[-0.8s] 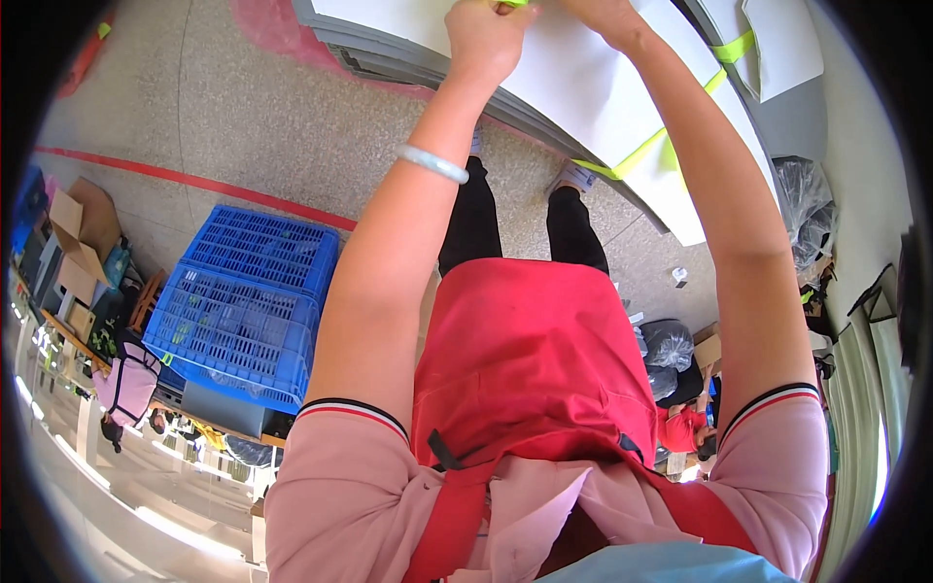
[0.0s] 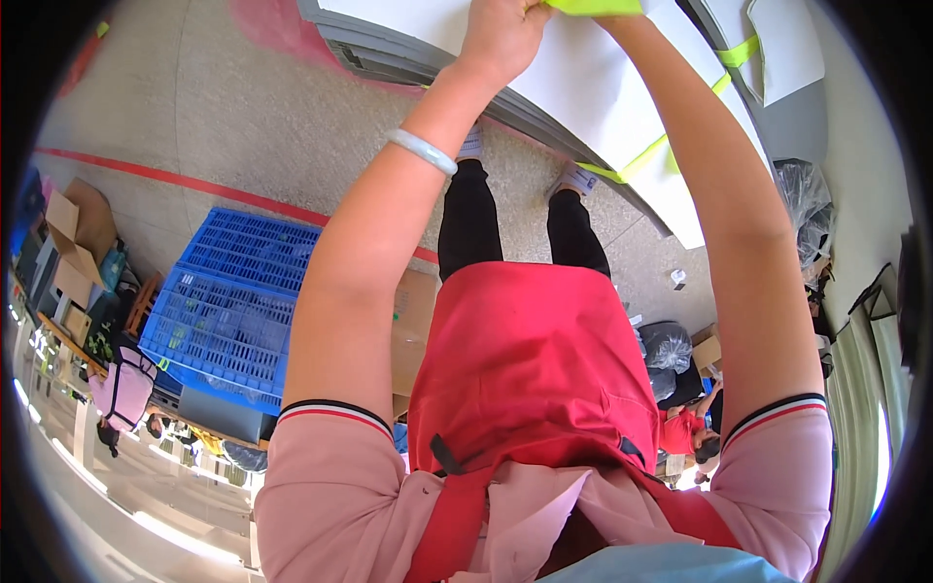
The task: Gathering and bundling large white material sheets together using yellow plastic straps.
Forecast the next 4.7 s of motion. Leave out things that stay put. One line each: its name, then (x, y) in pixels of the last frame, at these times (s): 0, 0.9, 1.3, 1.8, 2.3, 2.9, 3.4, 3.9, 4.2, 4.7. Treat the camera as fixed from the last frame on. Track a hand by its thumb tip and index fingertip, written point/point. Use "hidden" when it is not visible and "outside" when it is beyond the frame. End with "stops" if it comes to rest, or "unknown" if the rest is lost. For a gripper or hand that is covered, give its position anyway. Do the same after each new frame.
yellow plastic strap: (583, 6) (490, 66) (495, 46) (563, 10) (562, 15) (478, 74) (496, 72) (541, 10) outside outside
left hand: (548, 5)/(549, 10) outside outside outside outside outside outside (532, 94)/(518, 104) (400, 236)/(395, 239) (401, 160)/(402, 164)
right hand: outside outside (570, 22)/(576, 29) outside outside outside outside outside (602, 210)/(602, 199) (563, 348)/(563, 344)

